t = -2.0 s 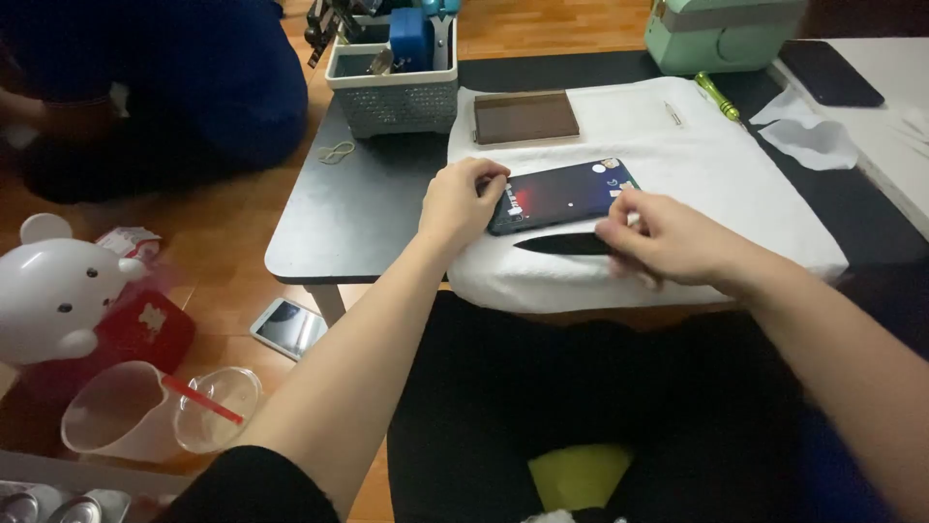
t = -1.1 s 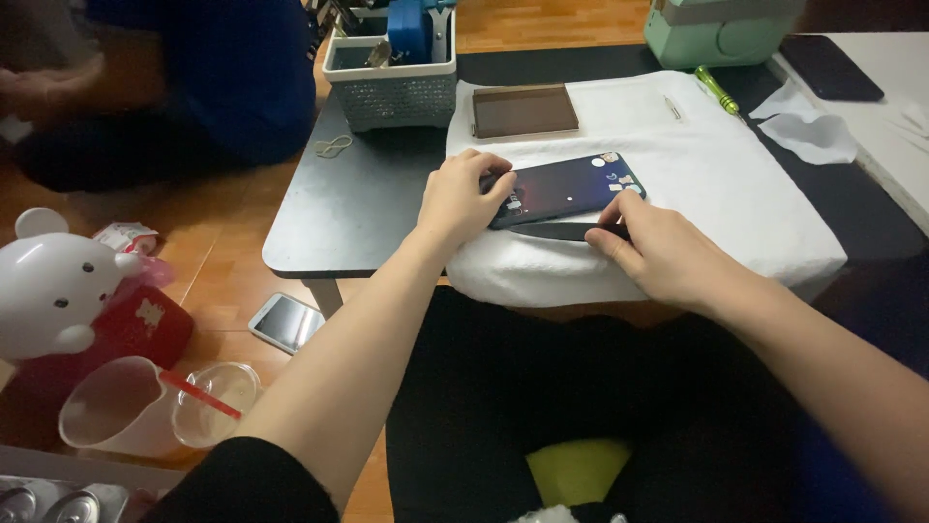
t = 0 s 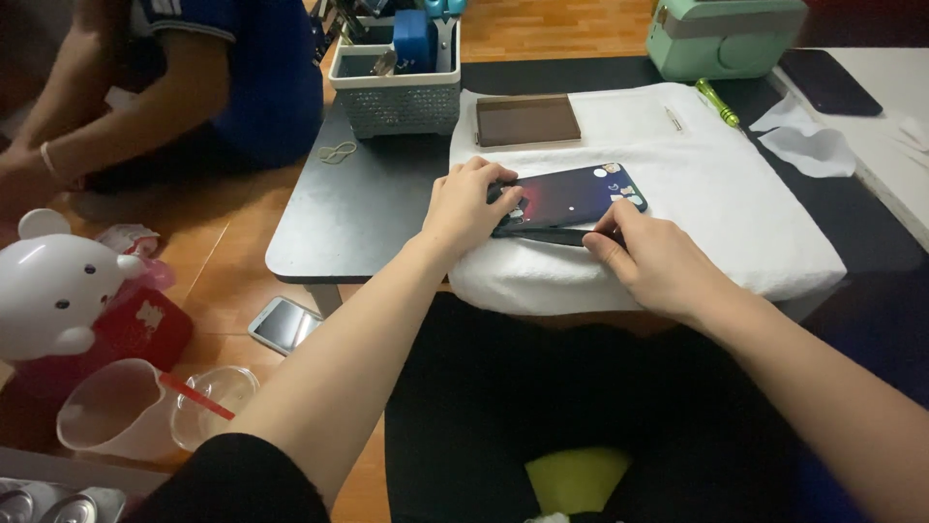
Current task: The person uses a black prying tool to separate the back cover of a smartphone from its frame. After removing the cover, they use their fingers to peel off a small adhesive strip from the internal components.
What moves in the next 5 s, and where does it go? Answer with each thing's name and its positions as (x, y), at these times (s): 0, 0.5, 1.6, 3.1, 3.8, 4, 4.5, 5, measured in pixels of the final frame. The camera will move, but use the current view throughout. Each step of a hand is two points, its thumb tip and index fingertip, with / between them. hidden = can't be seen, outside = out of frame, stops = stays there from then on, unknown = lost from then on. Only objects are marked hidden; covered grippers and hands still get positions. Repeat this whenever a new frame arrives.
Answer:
black knife-like prying tool: (584, 238) (584, 242) (605, 236) (716, 169) (458, 167) (449, 214) (447, 203) (469, 228)
left hand: (519, 191)/(514, 179) (518, 192)/(515, 179) (520, 193)/(515, 182) (521, 189)/(514, 178) (459, 154)/(466, 175) (461, 180)/(448, 200) (450, 184)/(448, 199) (461, 213)/(462, 230)
right hand: (587, 236)/(601, 238) (585, 239)/(602, 241) (609, 232)/(625, 235) (725, 184)/(733, 174) (548, 182)/(549, 161) (574, 197)/(578, 179) stops

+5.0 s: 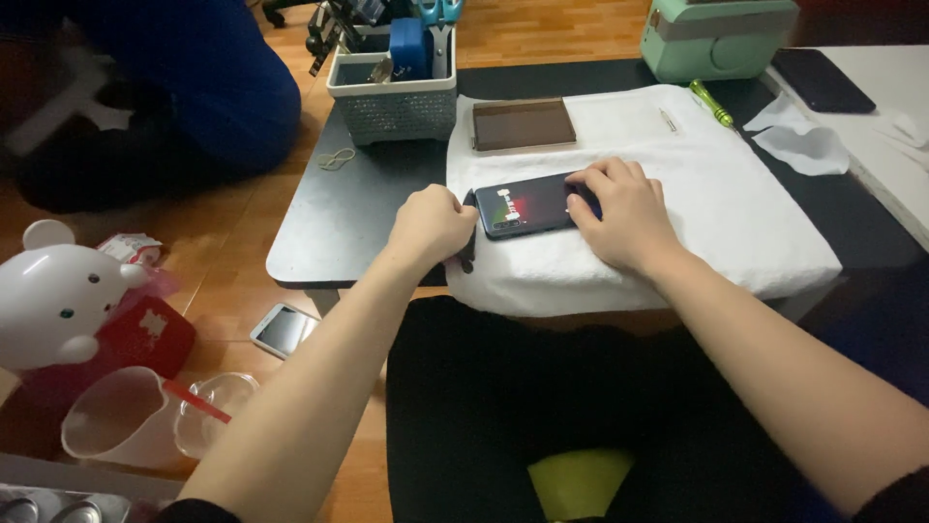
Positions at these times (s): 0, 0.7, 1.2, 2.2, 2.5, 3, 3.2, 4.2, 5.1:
black knife-like prying tool: (469, 231) (479, 233) (479, 239) (474, 247) (478, 263) (478, 291) (484, 272) (519, 185) (548, 267)
left hand: (461, 216)/(462, 234) (465, 217)/(468, 236) (465, 221)/(470, 241) (468, 231)/(470, 247) (470, 244)/(471, 263) (480, 267)/(477, 288) (490, 244)/(491, 265) (511, 183)/(516, 193) (487, 199)/(491, 189)
right hand: (572, 199)/(573, 185) (573, 200)/(573, 185) (571, 199)/(572, 185) (571, 201)/(572, 186) (571, 200)/(571, 186) (571, 200)/(572, 187) (571, 200)/(572, 183) (519, 194)/(524, 187) (551, 263)/(542, 260)

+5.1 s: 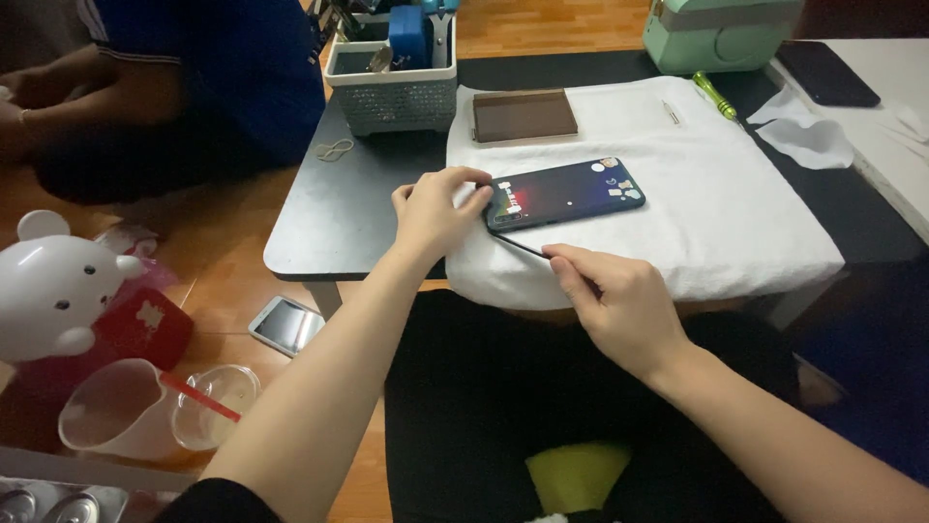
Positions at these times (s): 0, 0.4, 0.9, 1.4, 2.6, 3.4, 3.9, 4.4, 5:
black knife-like prying tool: (549, 259) (551, 257) (568, 254) (604, 240) (755, 178) (527, 132) (519, 128) (524, 128) (529, 130)
dark blue smartphone with stickers: (563, 193) (564, 194) (563, 194) (563, 194) (560, 195) (545, 197) stops
left hand: (487, 190)/(491, 180) (490, 191)/(491, 181) (489, 192)/(490, 179) (489, 194)/(490, 181) (486, 194)/(484, 177) (498, 198)/(462, 153) stops
right hand: (552, 255)/(543, 252) (555, 255)/(547, 250) (572, 244)/(563, 241) (611, 239)/(598, 230) (774, 182)/(762, 181) (545, 76)/(543, 113) (528, 76)/(530, 111) (540, 74)/(536, 107) (547, 77)/(549, 107)

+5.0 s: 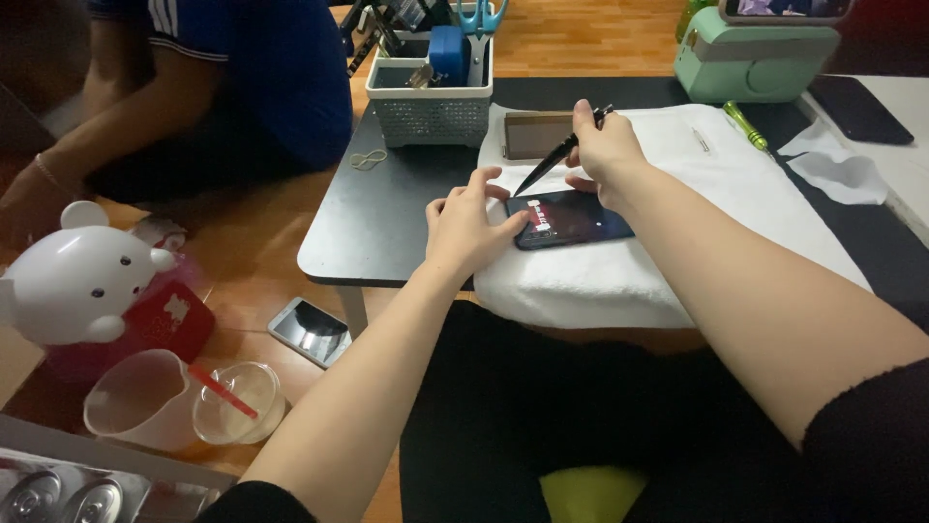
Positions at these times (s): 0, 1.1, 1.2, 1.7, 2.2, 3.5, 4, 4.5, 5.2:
black knife-like prying tool: (562, 150) (583, 152) (590, 152) (658, 148) (702, 151) (729, 164) (750, 188) (744, 192) (627, 148)
left hand: (526, 218)/(500, 171) (526, 218)/(509, 183) (525, 219)/(519, 191) (527, 218)/(530, 207) (526, 214)/(532, 208) (525, 213)/(531, 208) (526, 213)/(531, 206) (524, 213)/(532, 206) (605, 169)/(609, 158)
right hand: (583, 99)/(582, 128) (609, 103)/(604, 133) (616, 104)/(610, 133) (692, 105)/(685, 135) (742, 106)/(734, 140) (754, 124)/(759, 173) (780, 149)/(780, 191) (786, 155)/(771, 181) (649, 114)/(636, 148)

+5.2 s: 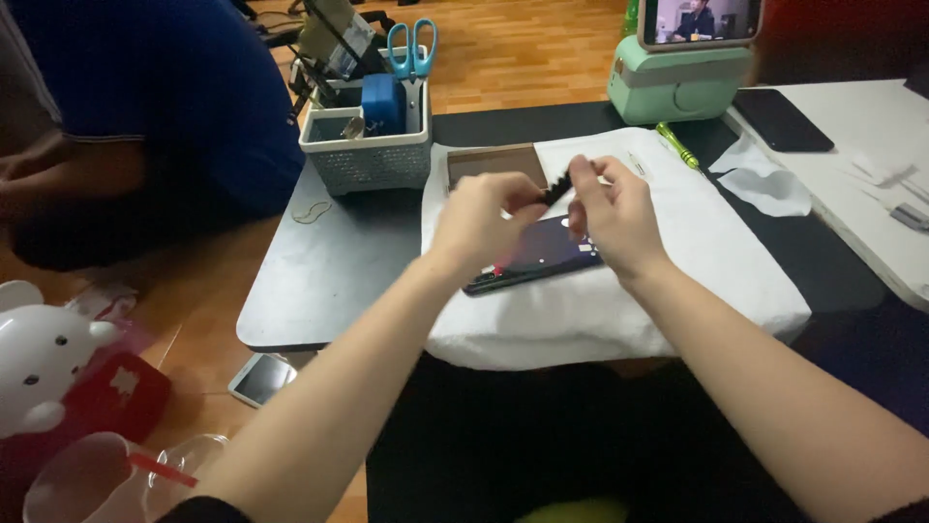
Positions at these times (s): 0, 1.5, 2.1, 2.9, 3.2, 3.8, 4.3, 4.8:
left hand: (540, 210)/(542, 199) (337, 71)/(338, 62) (477, 244)/(468, 241) (469, 247)/(478, 245) (471, 247)/(477, 244) (471, 248)/(478, 244) (473, 245)/(478, 242) (471, 232)/(474, 236)
right hand: (573, 157)/(567, 188) (579, 224)/(575, 235) (548, 232)/(550, 224) (548, 234)/(564, 231) (557, 237)/(564, 242) (557, 234)/(566, 241) (555, 225)/(569, 236) (558, 222)/(573, 227)

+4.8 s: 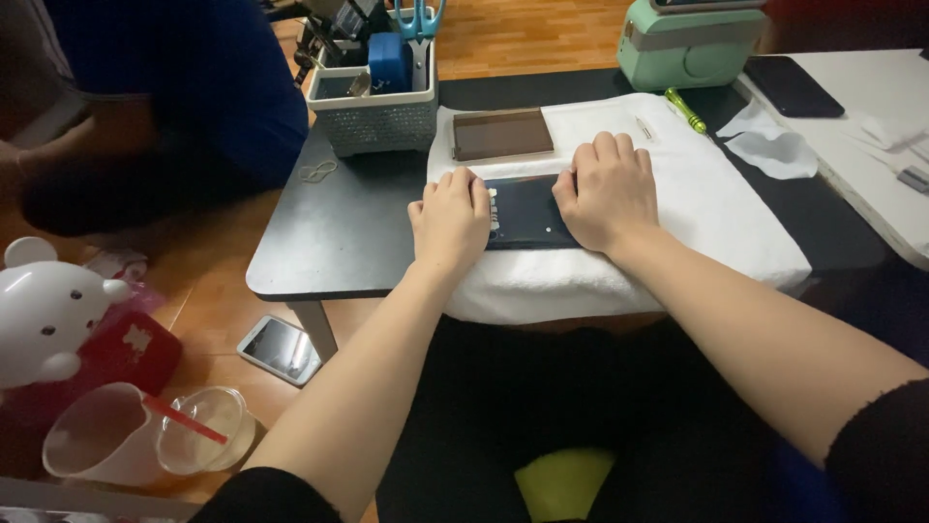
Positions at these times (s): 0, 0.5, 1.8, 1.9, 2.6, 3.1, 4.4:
left hand: (480, 182)/(482, 189) (485, 178)/(478, 188) (470, 166)/(472, 192) (457, 165)/(466, 191) (448, 161)/(454, 173) (441, 157)/(466, 186) (452, 159)/(471, 186)

